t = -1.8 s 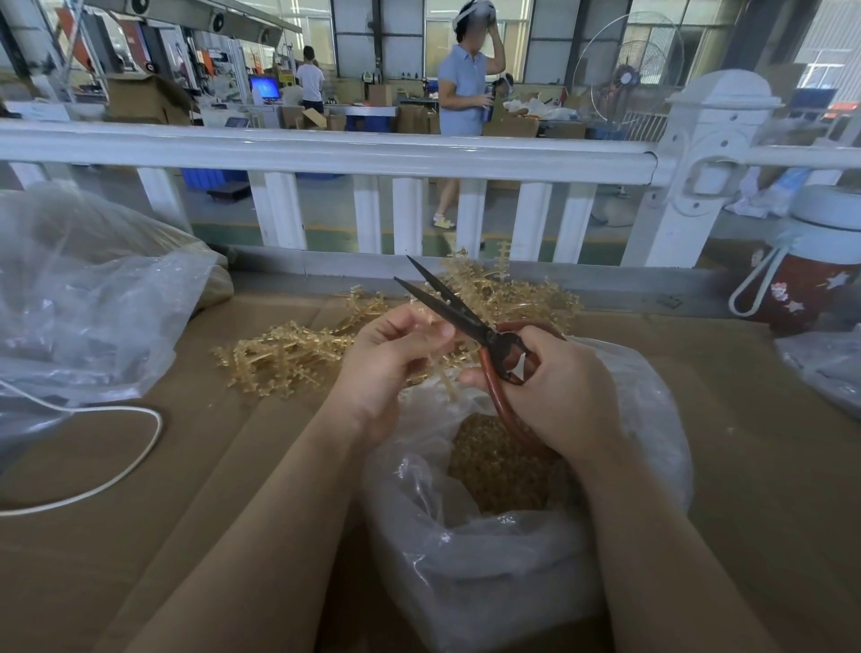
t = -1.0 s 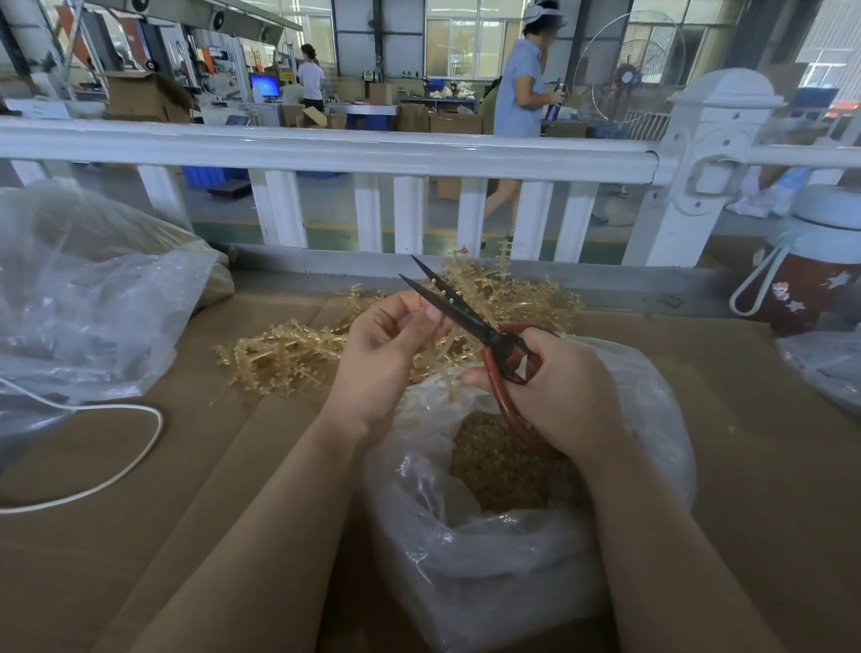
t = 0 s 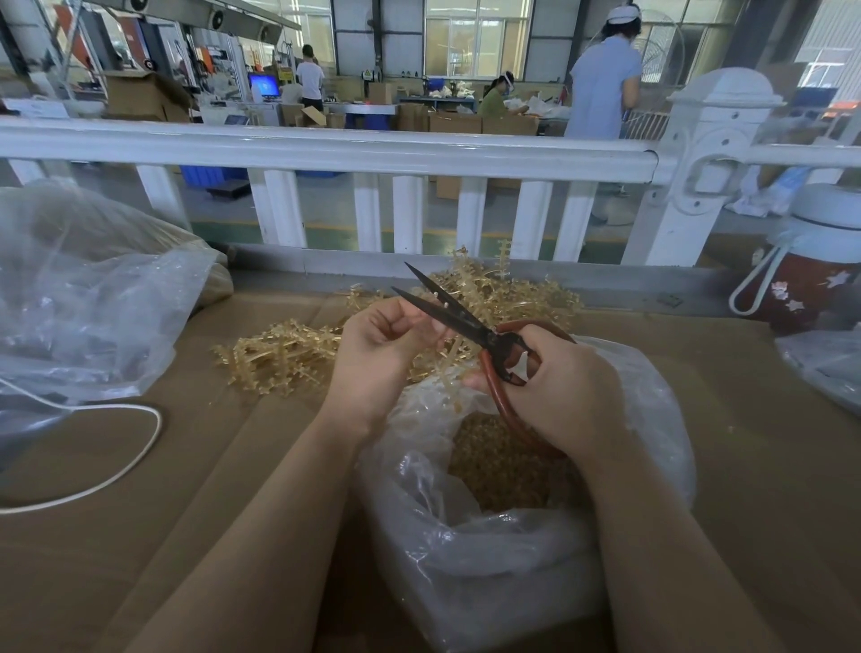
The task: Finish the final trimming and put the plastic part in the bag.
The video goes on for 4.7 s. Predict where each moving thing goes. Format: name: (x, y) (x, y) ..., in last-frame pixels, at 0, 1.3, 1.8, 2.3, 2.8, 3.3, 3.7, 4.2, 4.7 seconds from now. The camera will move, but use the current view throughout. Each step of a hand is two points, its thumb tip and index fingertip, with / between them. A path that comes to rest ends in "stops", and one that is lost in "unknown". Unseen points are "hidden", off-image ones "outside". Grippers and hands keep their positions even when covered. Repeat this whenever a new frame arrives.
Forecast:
red-handled scissors: (495, 343) (496, 344) (496, 341) (509, 321) (549, 296) (541, 299) (524, 308) (492, 343) (493, 341)
gold plastic sprig: (439, 315) (439, 315) (440, 314) (451, 328) (485, 315) (488, 324) (445, 303) (400, 294) (389, 289)
left hand: (442, 323)/(450, 322) (433, 312)/(451, 311) (432, 308)/(451, 306) (435, 307)/(446, 309) (493, 364)/(492, 355) (492, 365)/(490, 355) (450, 322)/(443, 319) (443, 327)/(436, 309) (436, 318)/(429, 307)
right hand: (464, 367)/(494, 353) (458, 380)/(487, 354) (466, 373)/(500, 367) (470, 351)/(489, 353) (504, 326)/(510, 336) (504, 327)/(507, 342) (487, 337)/(505, 342) (462, 377)/(488, 354) (459, 374)/(489, 353)

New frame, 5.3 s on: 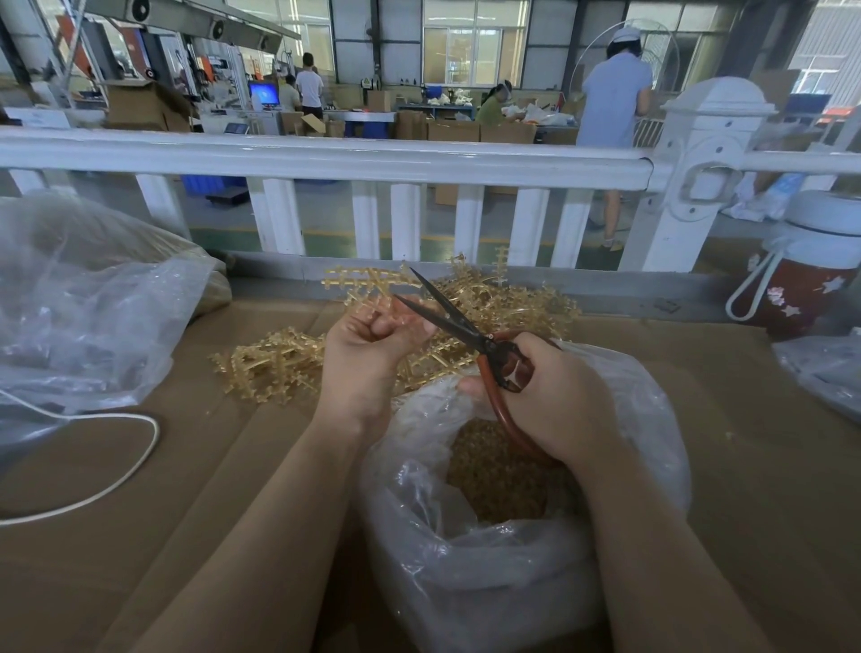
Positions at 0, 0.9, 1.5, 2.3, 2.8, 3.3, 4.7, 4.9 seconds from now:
red-handled scissors: (490, 347) (487, 347) (489, 346) (487, 346) (487, 346) (489, 345) (510, 317) (503, 322)
gold plastic sprig: (383, 292) (381, 288) (420, 299) (419, 295) (420, 296) (422, 296) (471, 345) (463, 348)
left hand: (433, 331)/(401, 338) (425, 323)/(424, 324) (435, 330)/(448, 330) (435, 328)/(435, 329) (434, 331)/(442, 325) (438, 331)/(446, 327) (483, 355)/(472, 363) (454, 333)/(458, 348)
right hand: (457, 379)/(485, 356) (456, 378)/(484, 361) (461, 376)/(495, 361) (460, 377)/(490, 365) (460, 371)/(492, 359) (460, 372)/(497, 366) (479, 351)/(482, 347) (473, 359)/(476, 351)

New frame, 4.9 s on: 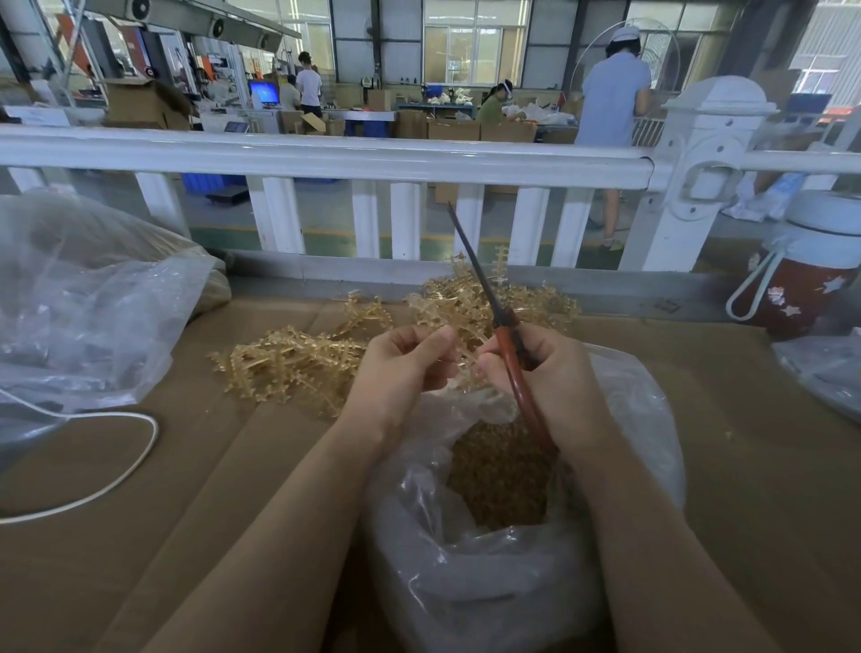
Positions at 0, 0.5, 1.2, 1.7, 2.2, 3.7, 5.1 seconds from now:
red-handled scissors: (503, 322) (525, 312) (521, 318) (499, 332) (483, 350) stops
gold plastic sprig: (463, 347) (474, 336) (483, 349) (438, 323) (421, 309) (430, 310) (429, 324)
left hand: (454, 333)/(458, 348) (471, 358)/(475, 367) (481, 364)/(478, 377) (433, 328)/(436, 312) (420, 328)/(423, 307) (436, 329)/(432, 317) (426, 330)/(430, 329)
right hand: (473, 358)/(476, 350) (494, 331)/(507, 327) (490, 336)/(504, 342) (462, 359)/(492, 349) (453, 382)/(482, 361) stops

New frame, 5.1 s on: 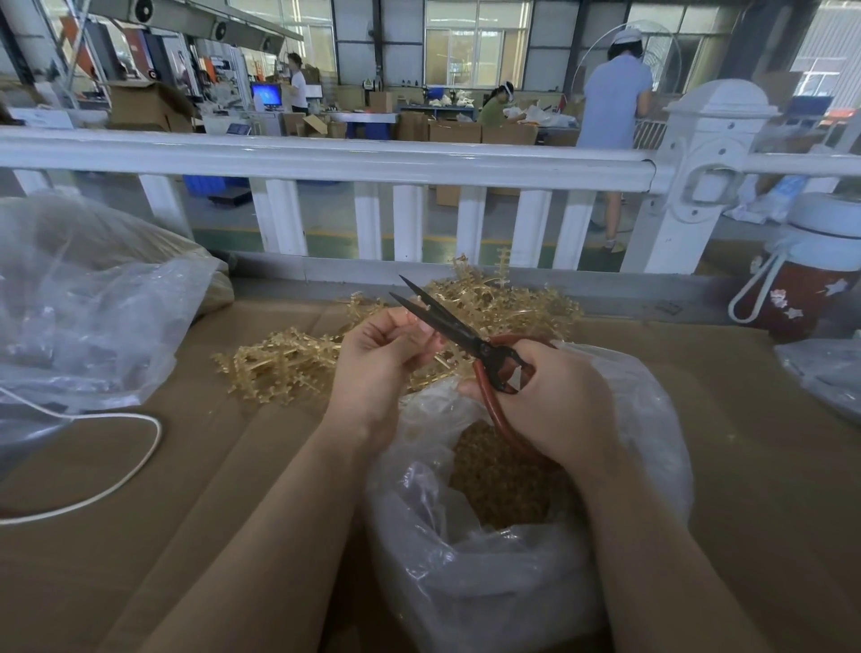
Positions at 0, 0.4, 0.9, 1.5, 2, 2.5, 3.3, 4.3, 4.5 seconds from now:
red-handled scissors: (486, 353) (504, 332) (502, 329) (501, 334) (493, 347) (495, 347) (493, 347) (512, 327) (529, 312)
gold plastic sprig: (432, 326) (457, 343) (466, 350) (449, 339) (445, 330) (444, 324) (444, 324) (469, 342) (476, 345)
left hand: (429, 331)/(433, 330) (436, 334)/(434, 330) (453, 339)/(452, 337) (446, 333)/(456, 324) (439, 332)/(454, 327) (436, 324)/(446, 327) (434, 320)/(450, 317) (434, 324)/(447, 321) (443, 340)/(452, 335)
right hand: (455, 379)/(483, 364) (472, 357)/(494, 371) (476, 361)/(491, 363) (466, 366)/(501, 356) (458, 380)/(500, 361) (468, 365)/(514, 373) (462, 371)/(497, 362) (476, 355)/(487, 366) (496, 347)/(498, 355)

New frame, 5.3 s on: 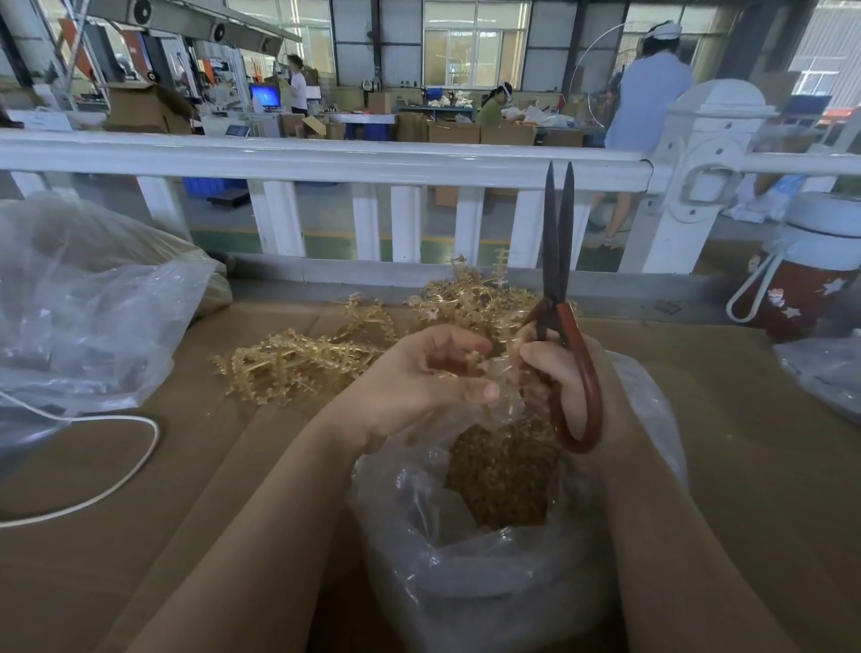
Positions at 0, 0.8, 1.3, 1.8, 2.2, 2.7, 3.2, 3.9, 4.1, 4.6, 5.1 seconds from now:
red-handled scissors: (556, 304) (521, 315) (527, 303) (506, 324) (486, 348) stops
gold plastic sprig: (503, 370) (484, 362) (475, 351) (411, 318) (396, 321) (395, 320) (390, 318) (394, 321) (397, 325) (404, 324) (418, 324)
left hand: (495, 394)/(488, 352) (496, 378)/(487, 371) (487, 363)/(485, 357) (446, 328)/(438, 329) (428, 321)/(421, 327) (425, 320)/(411, 341) (423, 324)/(422, 335) (428, 337)/(425, 344) (419, 323)/(419, 325) (415, 319)/(424, 324) (426, 328)/(438, 329)
right hand: (508, 345)/(513, 345) (477, 349)/(483, 352) (479, 354)/(492, 342) (474, 359)/(488, 347) (456, 383)/(480, 362) (448, 389)/(479, 371) (454, 394)/(483, 381) (453, 391)/(483, 372) stops

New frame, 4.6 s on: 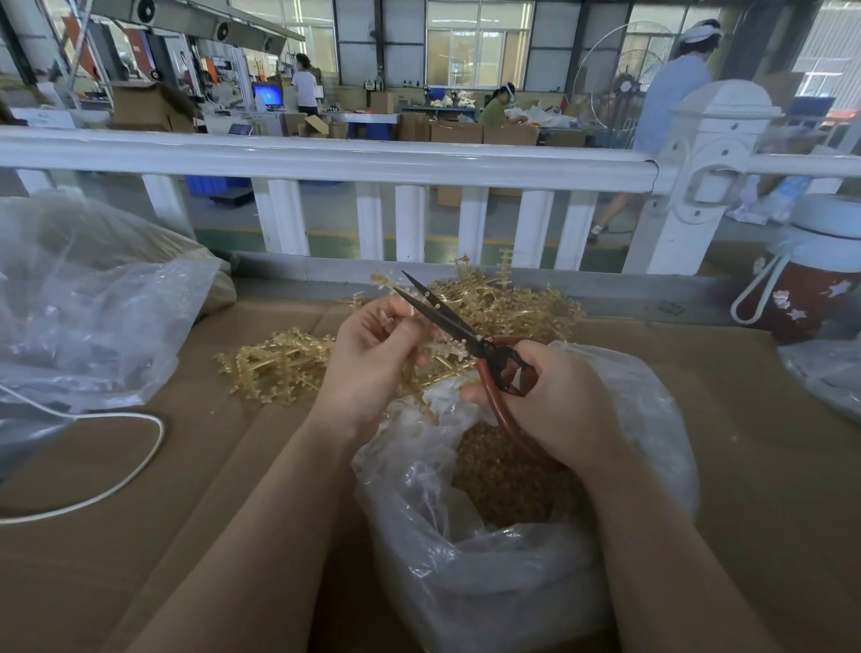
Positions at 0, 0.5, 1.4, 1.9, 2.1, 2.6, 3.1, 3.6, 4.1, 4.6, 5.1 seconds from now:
red-handled scissors: (486, 350) (488, 349) (491, 349) (489, 350) (489, 350) (504, 332) (507, 327) (506, 340) (491, 351) (492, 350) (498, 346)
gold plastic sprig: (410, 323) (424, 324) (427, 323) (425, 321) (426, 322) (461, 357) (468, 364) (440, 353) (438, 338) (439, 335) (430, 343)
left hand: (421, 318)/(430, 324) (432, 328)/(444, 329) (441, 322)/(448, 329) (439, 326)/(448, 330) (435, 323)/(447, 330) (473, 365)/(475, 365) (474, 346)/(476, 353) (451, 327)/(453, 334) (450, 332)/(458, 330) (447, 327)/(453, 330) (430, 326)/(436, 335)
right hand: (453, 393)/(490, 382) (454, 388)/(487, 376) (454, 387)/(489, 378) (463, 390)/(491, 380) (458, 389)/(492, 382) (473, 365)/(488, 369) (479, 364)/(486, 363) (468, 369)/(495, 357) (466, 382)/(489, 361) (461, 384)/(489, 368) (471, 371)/(493, 370)

